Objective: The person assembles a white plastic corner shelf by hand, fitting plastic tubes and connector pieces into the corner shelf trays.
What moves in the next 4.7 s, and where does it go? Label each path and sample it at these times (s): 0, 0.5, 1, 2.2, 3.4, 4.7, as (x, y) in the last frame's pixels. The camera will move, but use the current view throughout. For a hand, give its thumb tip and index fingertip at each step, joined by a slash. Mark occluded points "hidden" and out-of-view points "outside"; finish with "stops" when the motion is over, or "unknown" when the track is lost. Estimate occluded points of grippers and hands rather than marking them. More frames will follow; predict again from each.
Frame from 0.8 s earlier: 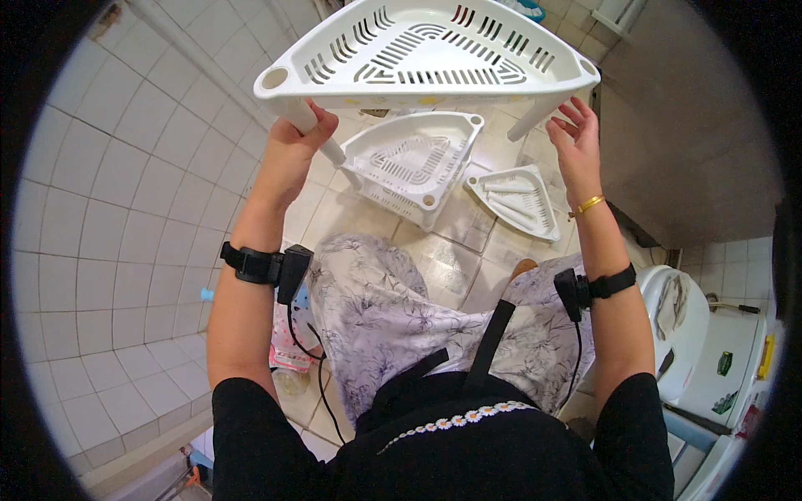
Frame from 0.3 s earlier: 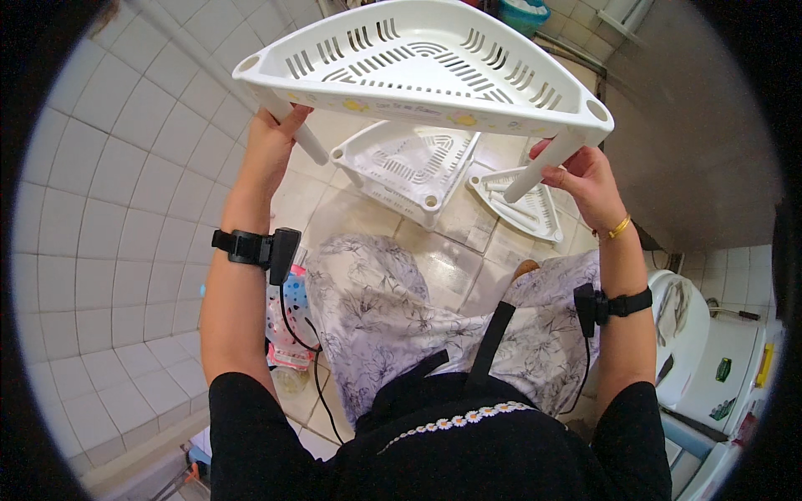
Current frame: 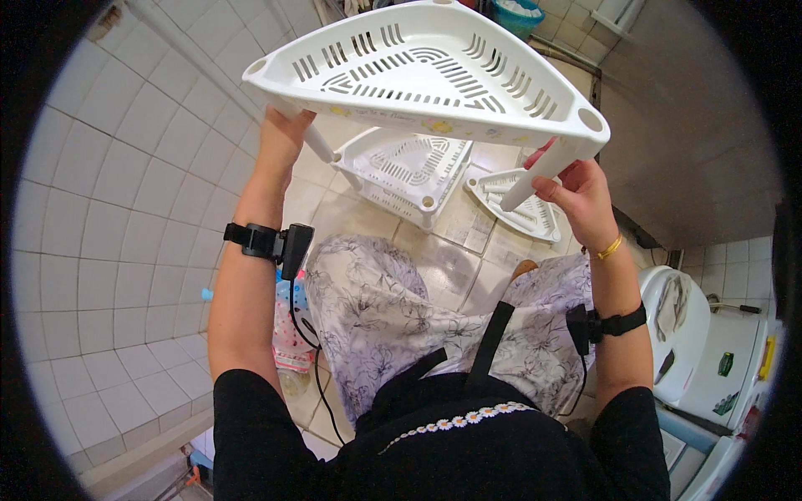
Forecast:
white corner tray with tube legs: (424, 75) (481, 59) (483, 59) (478, 67) (504, 87) (588, 93)
white two-tier corner shelf assembly: (403, 169) (403, 169) (403, 169) (403, 169) (422, 178) (426, 162)
left hand: (313, 115)/(296, 103) (463, 247)/(461, 200) (439, 228)/(428, 199) (492, 244)/(474, 217) (342, 187)/(334, 171) (369, 172)/(362, 165)
right hand: (529, 193)/(532, 159) (469, 205)/(495, 168) (426, 211)/(448, 171) (499, 235)/(508, 181) (562, 226)/(558, 187) (599, 209)/(606, 177)

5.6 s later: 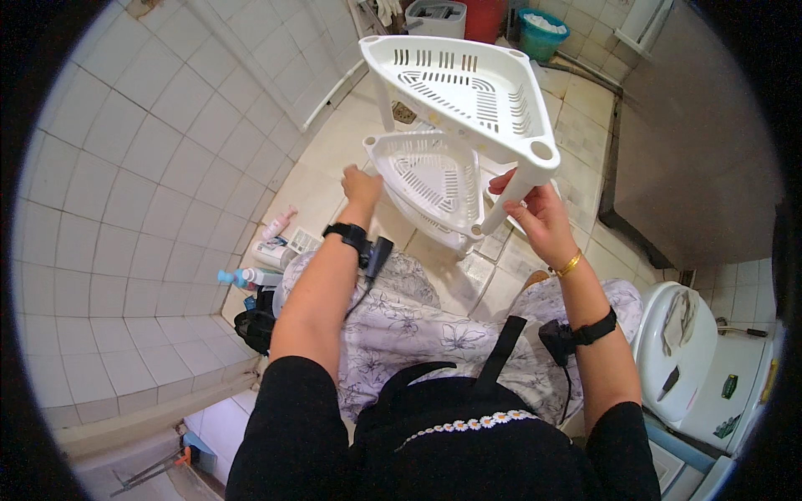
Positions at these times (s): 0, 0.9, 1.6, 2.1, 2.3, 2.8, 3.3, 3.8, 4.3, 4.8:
white corner tray with tube legs: (461, 98) (410, 125) (415, 132) (417, 133) (415, 133) (417, 134) (426, 135) (421, 137) (421, 142) (413, 139)
white two-tier corner shelf assembly: (429, 184) (481, 177) (481, 177) (481, 177) (473, 190) (451, 222) (445, 210) (418, 200) (412, 198) (409, 200)
left hand: (376, 187)/(349, 177) (361, 136)/(353, 116) (354, 134)/(347, 116) (361, 129)/(356, 112) (360, 128)/(356, 112) (360, 127)/(356, 111) (364, 128)/(361, 114) (351, 133)/(351, 121) (349, 134)/(352, 126) (345, 135)/(348, 127)
right hand: (503, 217)/(502, 185) (454, 228)/(452, 201) (470, 232)/(466, 207) (472, 239)/(470, 219) (476, 243)/(469, 225) (466, 244)/(472, 232) (476, 243)/(479, 228) (475, 246)/(472, 219) (474, 244)/(475, 230) (473, 243)/(474, 215)

